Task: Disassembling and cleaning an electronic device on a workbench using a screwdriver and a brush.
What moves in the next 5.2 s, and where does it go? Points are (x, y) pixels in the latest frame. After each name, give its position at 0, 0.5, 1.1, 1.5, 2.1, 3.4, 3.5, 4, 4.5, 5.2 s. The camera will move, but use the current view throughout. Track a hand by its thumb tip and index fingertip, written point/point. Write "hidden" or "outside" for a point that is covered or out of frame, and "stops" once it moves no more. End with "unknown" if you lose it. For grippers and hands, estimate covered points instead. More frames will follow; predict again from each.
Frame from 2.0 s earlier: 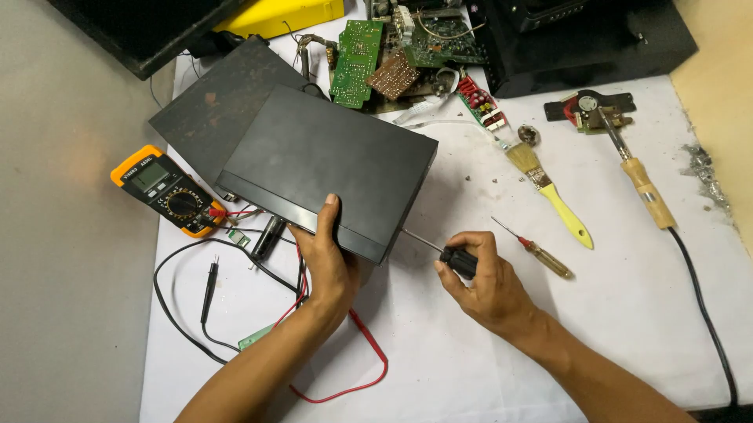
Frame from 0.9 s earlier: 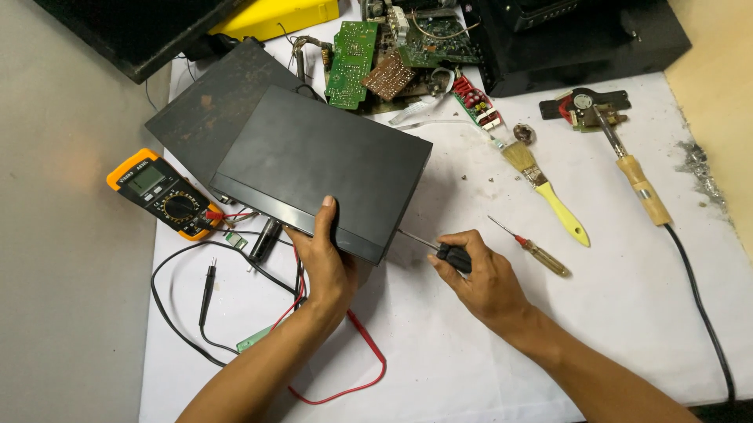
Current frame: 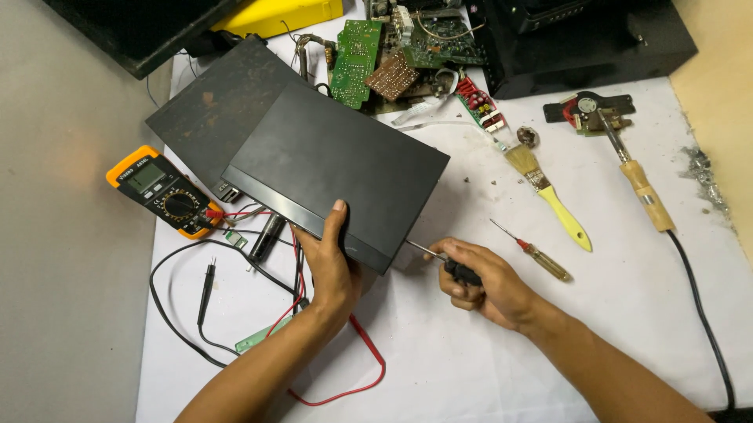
black DVD player with clean top: (335, 179) (337, 177) (340, 179) (354, 180) (365, 180) (367, 249) (367, 253) (370, 247) (376, 232) (362, 186)
stubby black-handled screwdriver: (452, 266) (446, 269) (445, 267) (452, 267) (508, 277) (472, 239) (470, 239) (475, 236) (481, 233) (470, 210)
left hand: (356, 194)/(309, 190) (353, 195)/(305, 191) (363, 197)/(304, 192) (361, 208)/(321, 197) (340, 203)/(324, 162) unknown
right hand: (447, 245)/(422, 251) (445, 247)/(423, 257) (436, 257)/(422, 248) (441, 266)/(425, 256) (475, 285)/(488, 296) (433, 238)/(441, 251) (433, 237)/(442, 249) (437, 242)/(449, 255) (450, 231)/(459, 249) (440, 201)/(450, 224)

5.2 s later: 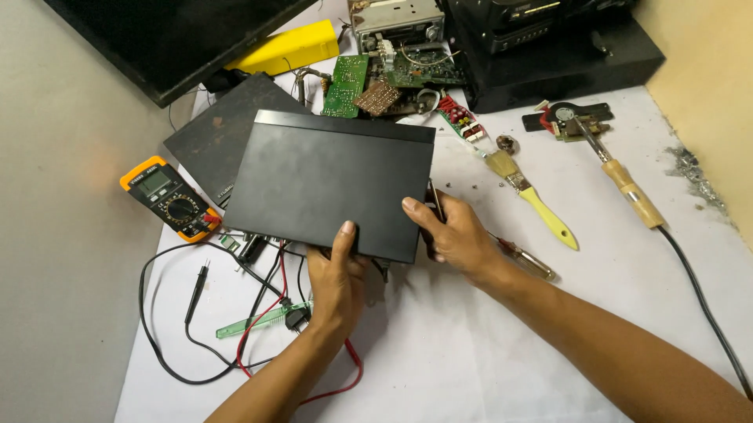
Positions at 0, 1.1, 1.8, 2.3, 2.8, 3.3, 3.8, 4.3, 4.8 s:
black DVD player with clean top: (333, 186) (336, 216) (352, 225) stops
stubby black-handled screwdriver: (438, 208) (487, 237) (487, 229) (490, 229) (489, 234) stops
left hand: (355, 211)/(335, 208) (328, 250)/(322, 270) (339, 259)/(341, 251) (341, 263)/(342, 239) (343, 263)/(344, 250) (346, 267)/(344, 253) (347, 269)/(348, 257) (348, 270)/(344, 255) (347, 267)/(342, 250)
right hand: (407, 199)/(420, 223) (450, 237)/(452, 232) (453, 227)/(453, 227) (456, 225)/(459, 227) (454, 229)/(456, 218) (456, 225)/(459, 216) (457, 225)/(464, 216) (456, 224)/(467, 220) (453, 226)/(456, 215)

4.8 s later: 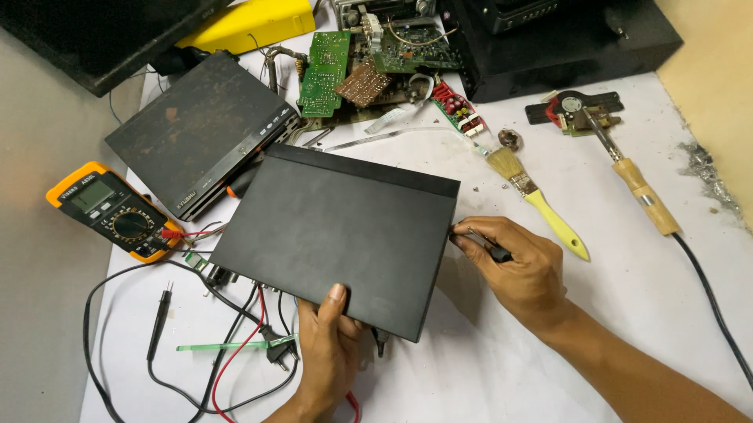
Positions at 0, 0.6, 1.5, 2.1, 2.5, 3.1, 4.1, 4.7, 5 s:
black DVD player with clean top: (337, 241) (337, 240) (324, 234) (315, 230) (316, 232) (320, 234) (325, 235) (285, 223) (282, 222)
stubby black-handled screwdriver: (493, 249) (493, 247) (490, 227) (487, 226) (488, 227) (487, 231) (488, 232) (480, 248) (466, 263)
left hand: (336, 289)/(328, 264) (339, 291)/(333, 272) (328, 286)/(323, 266) (323, 283)/(318, 265) (323, 284)/(316, 269) (321, 281)/(313, 258) (323, 280)/(316, 258) (283, 270)/(278, 238) (275, 267)/(278, 234)
right hand: (456, 240)/(460, 228) (460, 236)/(468, 229) (495, 228)/(472, 215) (478, 223)/(475, 219) (479, 222)/(474, 219) (484, 222)/(477, 224) (478, 223)/(475, 221) (468, 253)/(458, 235) (452, 267)/(455, 250)

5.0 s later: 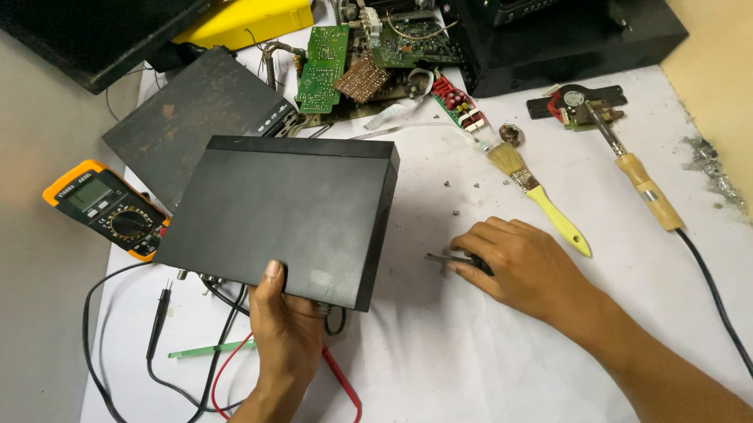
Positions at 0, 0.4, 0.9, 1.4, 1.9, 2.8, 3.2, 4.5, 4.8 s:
black DVD player with clean top: (281, 220) (289, 221) (292, 223) (293, 224) (296, 224) (332, 238) stops
small metal screw: (446, 183) (446, 183) (446, 183) (446, 183) (473, 206) (444, 232) (441, 231) (439, 226) (439, 224)
left hand: (274, 265)/(277, 232) (278, 264)/(285, 232) (283, 267)/(275, 232) (283, 266)/(286, 231) (284, 269)/(283, 230) (317, 280)/(316, 241) (320, 282)/(313, 244) (323, 282)/(317, 250) (321, 282)/(318, 248)
right hand: (454, 265)/(457, 247) (458, 189)/(455, 177) (471, 200)/(466, 199) (496, 199)/(491, 190) (478, 203)/(476, 197) (444, 233)/(450, 228) (443, 232)/(455, 226) (445, 231)/(448, 226) (443, 231)/(448, 223)

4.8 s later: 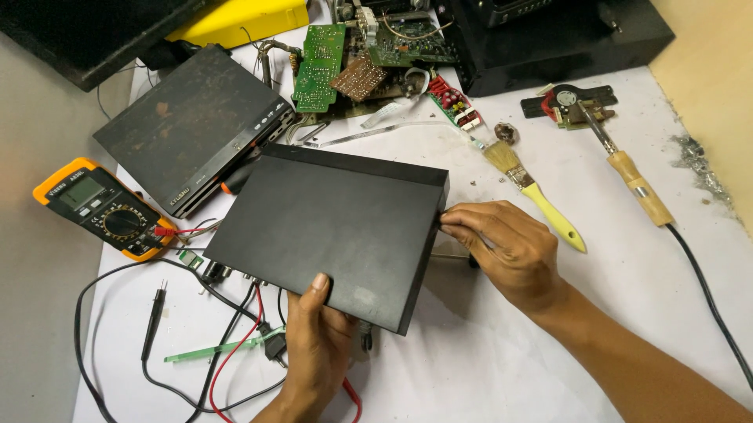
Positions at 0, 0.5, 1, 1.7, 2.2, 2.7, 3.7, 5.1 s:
black DVD player with clean top: (328, 236) (326, 236) (325, 235) (324, 234) (327, 237) (327, 236) (329, 236) (298, 224)
stubby black-handled screwdriver: (471, 258) (471, 258) (471, 258) (471, 258) (471, 258) (471, 258) (471, 258) (475, 207)
left hand: (321, 280)/(316, 246) (320, 280)/(311, 244) (321, 280)/(312, 246) (323, 274)/(319, 269) (322, 271)/(315, 256) (324, 272)/(319, 263) (324, 271)/(321, 262) (302, 266)/(293, 245)
right hand: (441, 227)/(447, 219) (441, 228)/(446, 218) (443, 225)/(446, 219) (444, 228)/(444, 217) (441, 230)/(443, 219) (443, 229)/(445, 221) (443, 229)/(444, 220) (484, 215)/(468, 192)

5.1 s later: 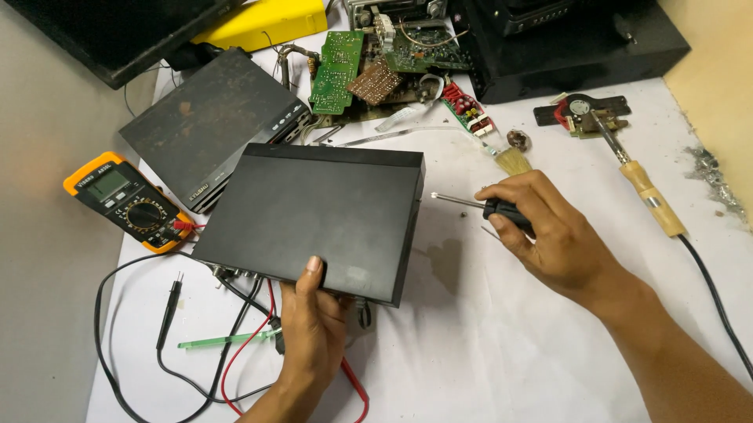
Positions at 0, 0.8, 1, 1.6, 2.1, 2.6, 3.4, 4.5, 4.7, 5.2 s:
black DVD player with clean top: (313, 222) (318, 224) (317, 224) (315, 223) (321, 227) (323, 227) stops
left hand: (316, 263)/(307, 242) (320, 262)/(314, 237) (320, 263)/(313, 237) (320, 264)/(305, 238) (325, 267)/(315, 250) (328, 267)/(315, 247) (328, 266)/(317, 246) (332, 268)/(345, 275) (333, 267)/(336, 252) (345, 271)/(351, 258)
right hand: (496, 219)/(481, 195) (491, 222)/(476, 203) (492, 222)/(477, 202) (483, 225)/(477, 200) (475, 224)/(479, 202) (477, 218)/(485, 201) (471, 222)/(481, 206) (476, 219)/(473, 205) (473, 223)/(482, 204) (473, 224)/(477, 211)

